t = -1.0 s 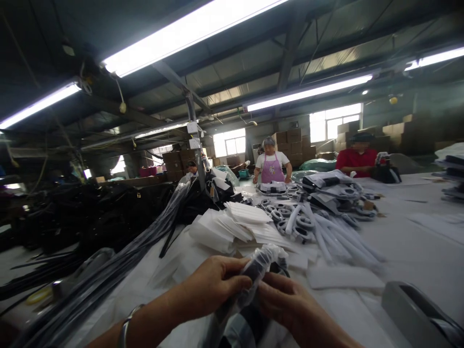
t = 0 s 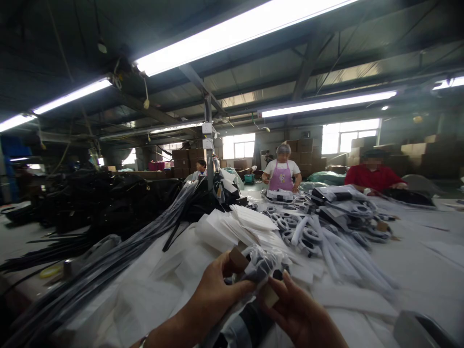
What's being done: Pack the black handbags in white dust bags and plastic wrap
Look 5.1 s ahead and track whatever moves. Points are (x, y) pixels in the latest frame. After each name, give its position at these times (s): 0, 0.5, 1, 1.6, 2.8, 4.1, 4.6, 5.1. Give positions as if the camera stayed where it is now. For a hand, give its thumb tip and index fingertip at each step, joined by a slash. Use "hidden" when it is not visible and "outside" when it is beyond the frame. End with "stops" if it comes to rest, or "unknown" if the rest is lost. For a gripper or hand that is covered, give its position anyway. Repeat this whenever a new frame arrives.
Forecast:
black handbag with plastic-wrapped handles: (252, 311) (260, 312) (261, 320) (264, 326) (271, 330) hidden (283, 319) (268, 318)
brown and white cardboard strip: (250, 274) (252, 278) (251, 283) (251, 282) hidden hidden (254, 276) (262, 282)
left hand: (257, 285)/(251, 266) (260, 284)/(257, 272) (255, 286)/(257, 278) (254, 283)/(257, 278) (253, 307)/(265, 291) unknown
right hand: (281, 276)/(262, 278) (261, 289)/(255, 286) (258, 288)/(256, 287) (257, 290)/(255, 289) (265, 299)/(257, 287) outside outside (281, 308)/(280, 320)

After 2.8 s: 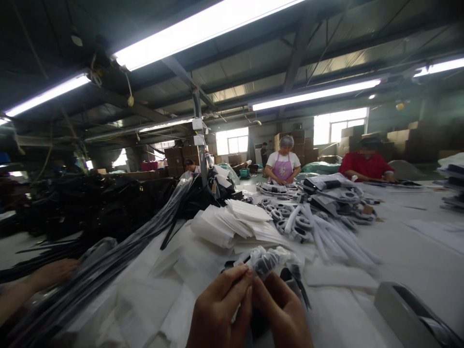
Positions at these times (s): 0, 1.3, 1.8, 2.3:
black handbag with plastic-wrapped handles: (261, 309) hidden (273, 300) (259, 299)
right hand: (254, 283)/(248, 273) outside outside (268, 289)/(269, 300)

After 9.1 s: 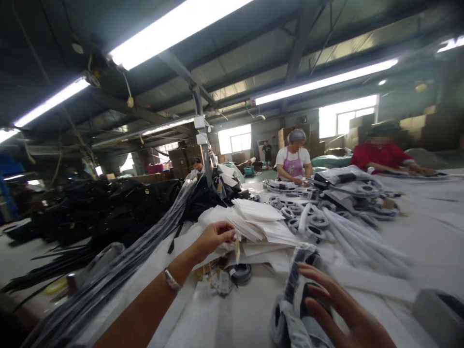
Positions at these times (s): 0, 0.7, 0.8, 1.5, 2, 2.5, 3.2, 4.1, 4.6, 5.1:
black handbag with plastic-wrapped handles: (301, 309) outside outside outside outside outside (306, 347) outside outside outside
brown hang tag with string: (237, 249) (313, 283) (327, 285) (324, 296) (322, 304) hidden hidden (288, 310) (297, 313) hidden
left hand: (239, 232)/(237, 234) (300, 233)/(293, 239) (305, 233)/(298, 236) (332, 224)/(335, 216) (317, 284)/(317, 278) unknown
right hand: (307, 304)/(301, 273) (309, 261)/(297, 242) (320, 261)/(303, 238) (330, 271)/(308, 235) (332, 303)/(333, 319) (319, 310)/(323, 328) (313, 334)/(301, 321) (299, 312)/(296, 293) (296, 328)/(278, 263) (306, 301)/(297, 284)

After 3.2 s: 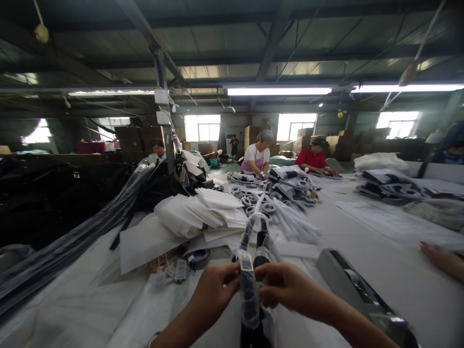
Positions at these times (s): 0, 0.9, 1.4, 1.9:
black handbag with plastic-wrapped handles: (254, 304) (252, 313) (255, 318) (254, 317)
left hand: (250, 281)/(251, 277) (251, 283)/(242, 253) (250, 289)/(255, 256) (236, 283)/(240, 259)
right hand: (259, 294)/(251, 287) (250, 280)/(249, 265) (247, 293)/(236, 243) (256, 270)/(250, 258)

